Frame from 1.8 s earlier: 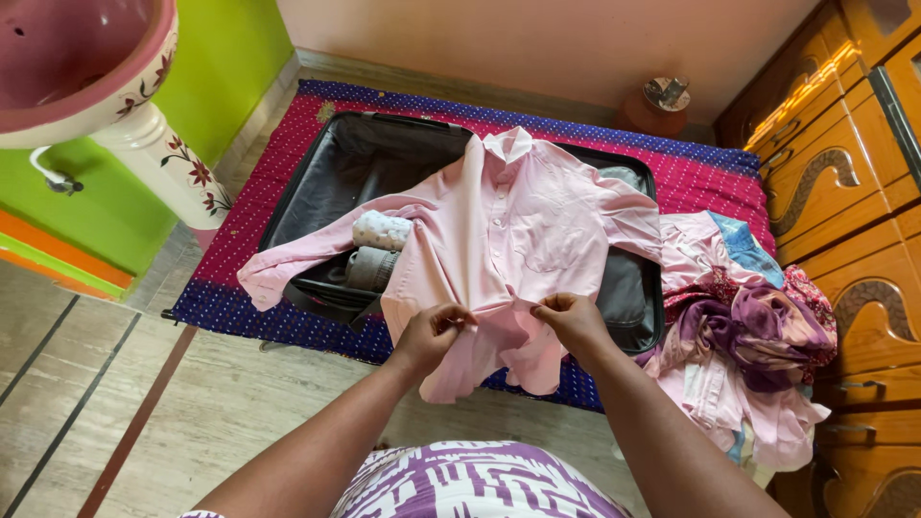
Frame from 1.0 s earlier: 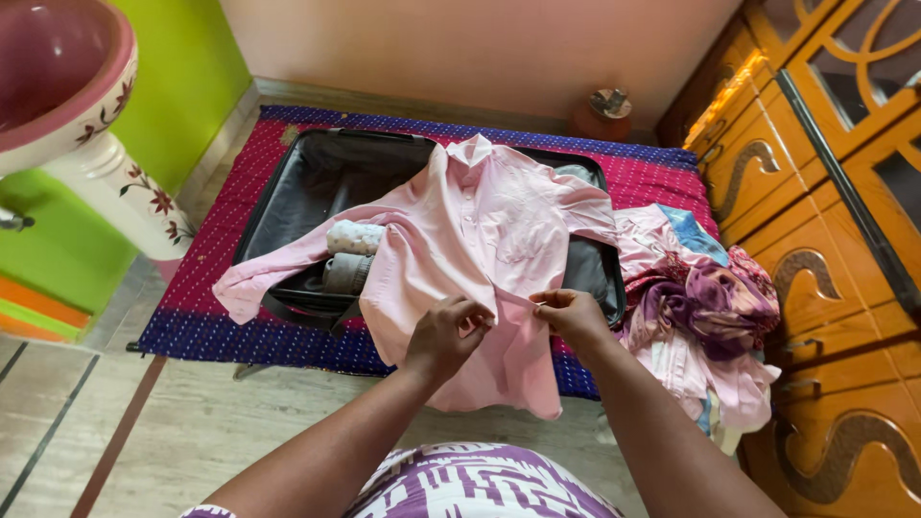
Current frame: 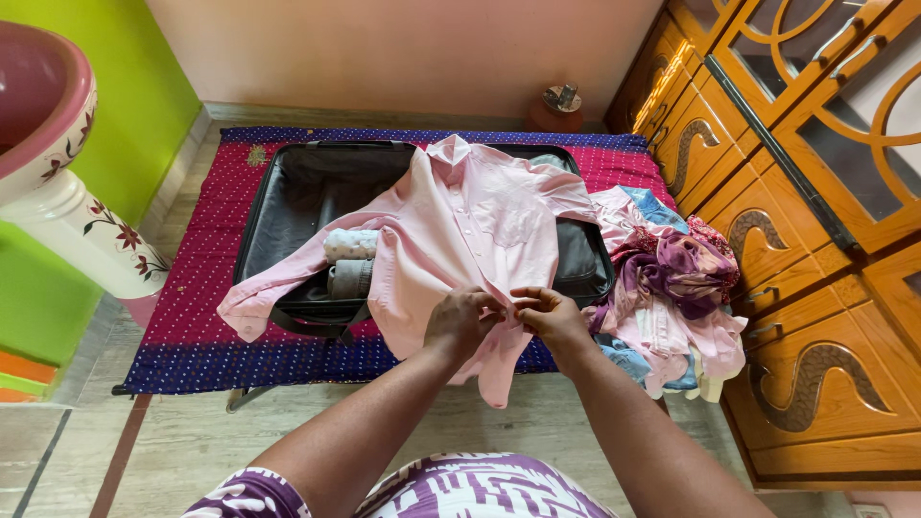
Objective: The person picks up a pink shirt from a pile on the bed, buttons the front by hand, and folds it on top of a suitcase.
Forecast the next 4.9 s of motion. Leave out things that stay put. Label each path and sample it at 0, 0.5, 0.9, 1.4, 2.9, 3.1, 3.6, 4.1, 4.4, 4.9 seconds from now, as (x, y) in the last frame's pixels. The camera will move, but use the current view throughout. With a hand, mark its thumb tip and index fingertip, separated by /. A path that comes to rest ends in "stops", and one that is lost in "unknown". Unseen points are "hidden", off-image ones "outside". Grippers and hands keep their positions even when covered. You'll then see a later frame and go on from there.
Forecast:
left hand: (502, 315)/(500, 314) (509, 312)/(508, 306) (512, 300)/(513, 307) (500, 300)/(501, 302) (498, 304)/(487, 291) (505, 325)/(487, 309) (475, 368)/(468, 352) (464, 311)/(463, 304) (441, 276)/(443, 271) (393, 220)/(397, 217)
right hand: (519, 312)/(513, 295) (526, 313)/(520, 294) (531, 306)/(522, 297) (519, 309)/(513, 300) (513, 302)/(507, 308) (506, 319)/(505, 321) (512, 344)/(510, 342) (557, 279)/(552, 280) (551, 267)/(547, 268) (534, 222)/(529, 224)

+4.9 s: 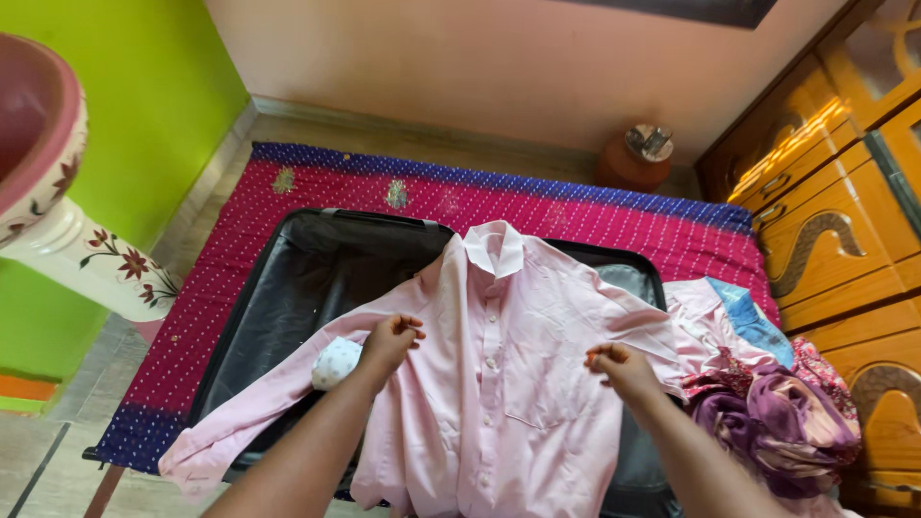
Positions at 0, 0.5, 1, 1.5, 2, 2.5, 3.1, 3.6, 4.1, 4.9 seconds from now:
pink long-sleeved shirt: (492, 381) (506, 367) (499, 357) (536, 403) (627, 446) (642, 385) (558, 224) outside (520, 190) (525, 354)
left hand: (412, 331)/(419, 325) (413, 275)/(406, 268) (402, 271)/(392, 267) (387, 275)/(379, 262) (312, 184)/(326, 184) (298, 62)/(287, 64) outside outside (329, 123)/(322, 119) (331, 424)/(329, 416)
right hand: (597, 360)/(590, 357) (602, 276)/(615, 263) (614, 265)/(619, 264) (701, 279)/(694, 272) outside/(906, 196) outside (831, 74)/(836, 55) outside (705, 193)/(712, 184) (688, 437)/(691, 423)

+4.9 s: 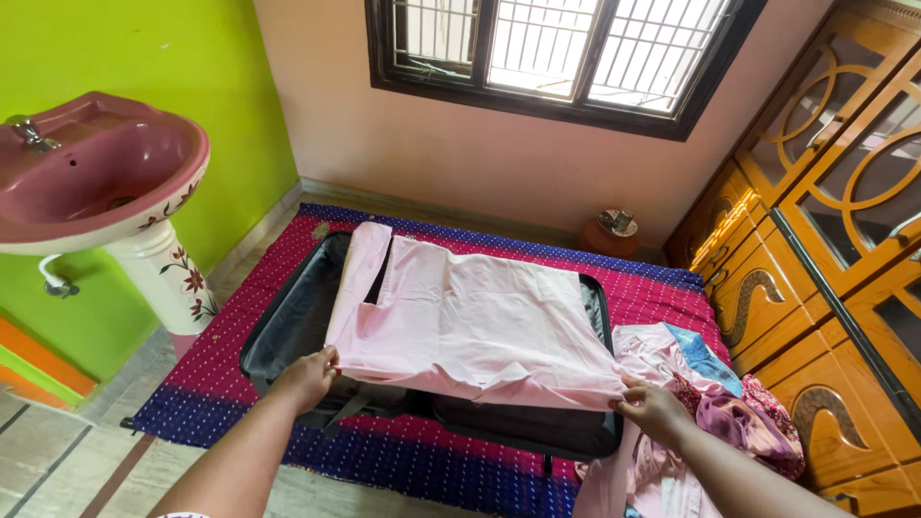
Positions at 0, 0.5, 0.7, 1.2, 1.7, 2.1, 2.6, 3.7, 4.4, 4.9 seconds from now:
pink long-sleeved shirt: (482, 324) (462, 342) (452, 347) (440, 367) (436, 371) (418, 365) (412, 342) (421, 350) (368, 331) (249, 294)
left hand: (335, 368)/(334, 363) (324, 406)/(319, 402) (311, 413)/(311, 408) (312, 421)/(311, 418) (314, 419)/(313, 414) (316, 415)/(316, 409) (325, 407)/(328, 406) (260, 297)/(256, 293) (136, 224)/(137, 215) (158, 273)/(172, 264)
right hand: (611, 403)/(618, 400) (602, 463)/(605, 456) (595, 484)/(595, 469) (534, 506)/(535, 482) (476, 478)/(478, 461) (395, 444)/(397, 432) (347, 429)/(362, 421) (380, 446)/(390, 451) (367, 481)/(376, 490) (182, 356)/(250, 321)

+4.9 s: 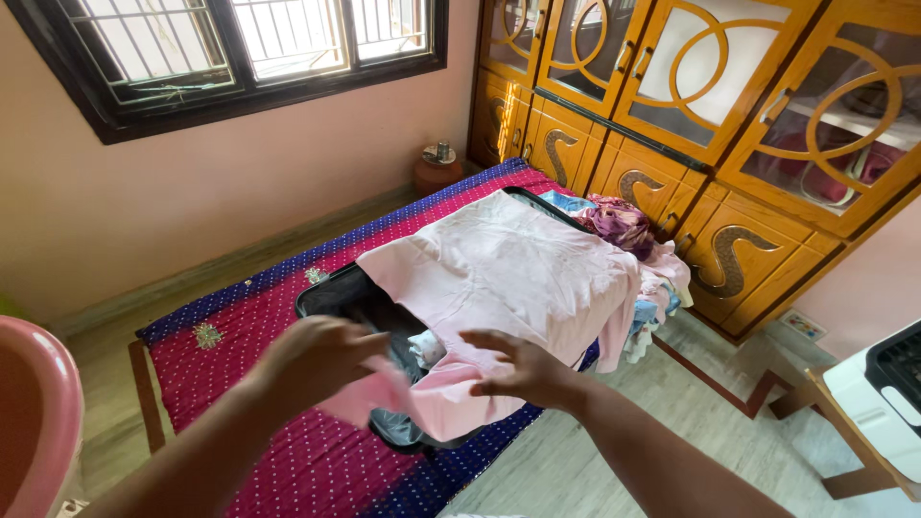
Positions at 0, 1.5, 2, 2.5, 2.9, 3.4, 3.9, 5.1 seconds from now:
pink long-sleeved shirt: (504, 288) (556, 253) (538, 236) (532, 235) (530, 241) (521, 247) (523, 256) (568, 255)
left hand: (372, 369)/(382, 347) (517, 291)/(502, 267) (448, 277)/(425, 267) (409, 277)/(391, 287) (410, 229)/(396, 221) (450, 203)/(430, 203) (470, 245)/(460, 235) (580, 368)/(561, 368)
right hand: (477, 391)/(467, 336) (699, 147)/(685, 137) (723, 109)/(717, 101) (726, 117)/(722, 104) (746, 126)/(743, 119) (757, 132)/(762, 128) (750, 136)/(754, 130) (792, 101)/(775, 90)

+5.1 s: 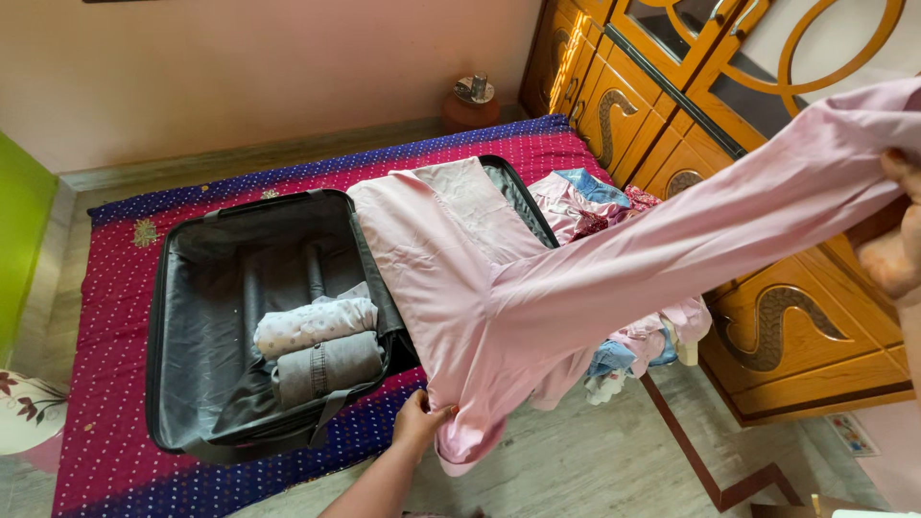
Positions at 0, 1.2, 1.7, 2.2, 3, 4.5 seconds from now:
left hand: (456, 410)/(440, 400) (447, 142)/(423, 130) (353, 121)/(364, 128) (371, 117)/(380, 115) (342, 201)/(336, 188) (214, 390)/(195, 346)
right hand: (876, 156)/(861, 125) (482, 132)/(473, 120) (431, 359)/(435, 319) (428, 378)/(435, 342) (438, 369)/(438, 336) (595, 338)/(612, 292)

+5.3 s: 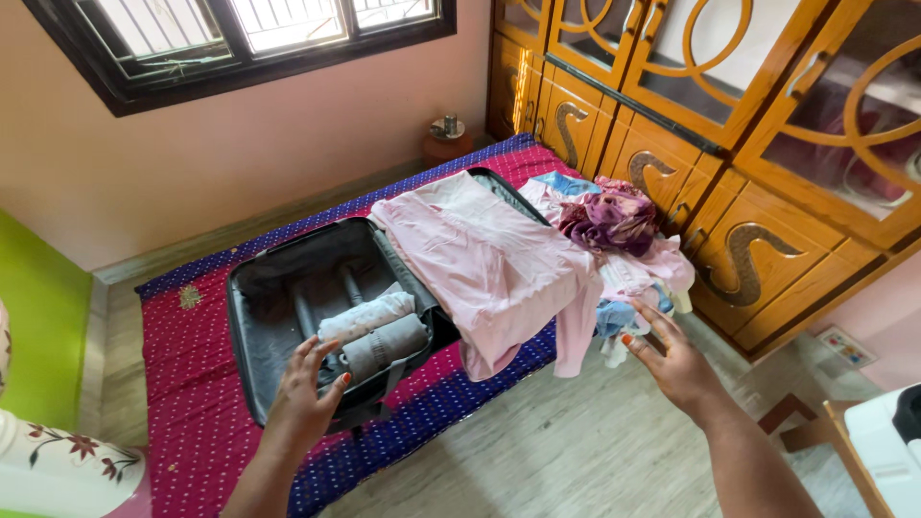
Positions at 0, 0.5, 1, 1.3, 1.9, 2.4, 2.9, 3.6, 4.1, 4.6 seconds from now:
left hand: (345, 377)/(333, 342) (498, 349)/(483, 318) (533, 337)/(516, 311) (530, 301)/(517, 280) (561, 256)/(545, 239) (576, 265)/(555, 252) (542, 267)/(522, 255) (553, 259)/(534, 254) (602, 259)/(570, 248) (597, 267)/(566, 254)
right hand: (627, 340)/(632, 302) (776, 326)/(760, 299) (774, 294)/(755, 279) (737, 251)/(719, 238) (720, 210)/(701, 204) (700, 184)/(681, 184) (638, 191)/(620, 192) (595, 220)/(584, 225) (575, 240)/(562, 245) (616, 222)/(613, 231)

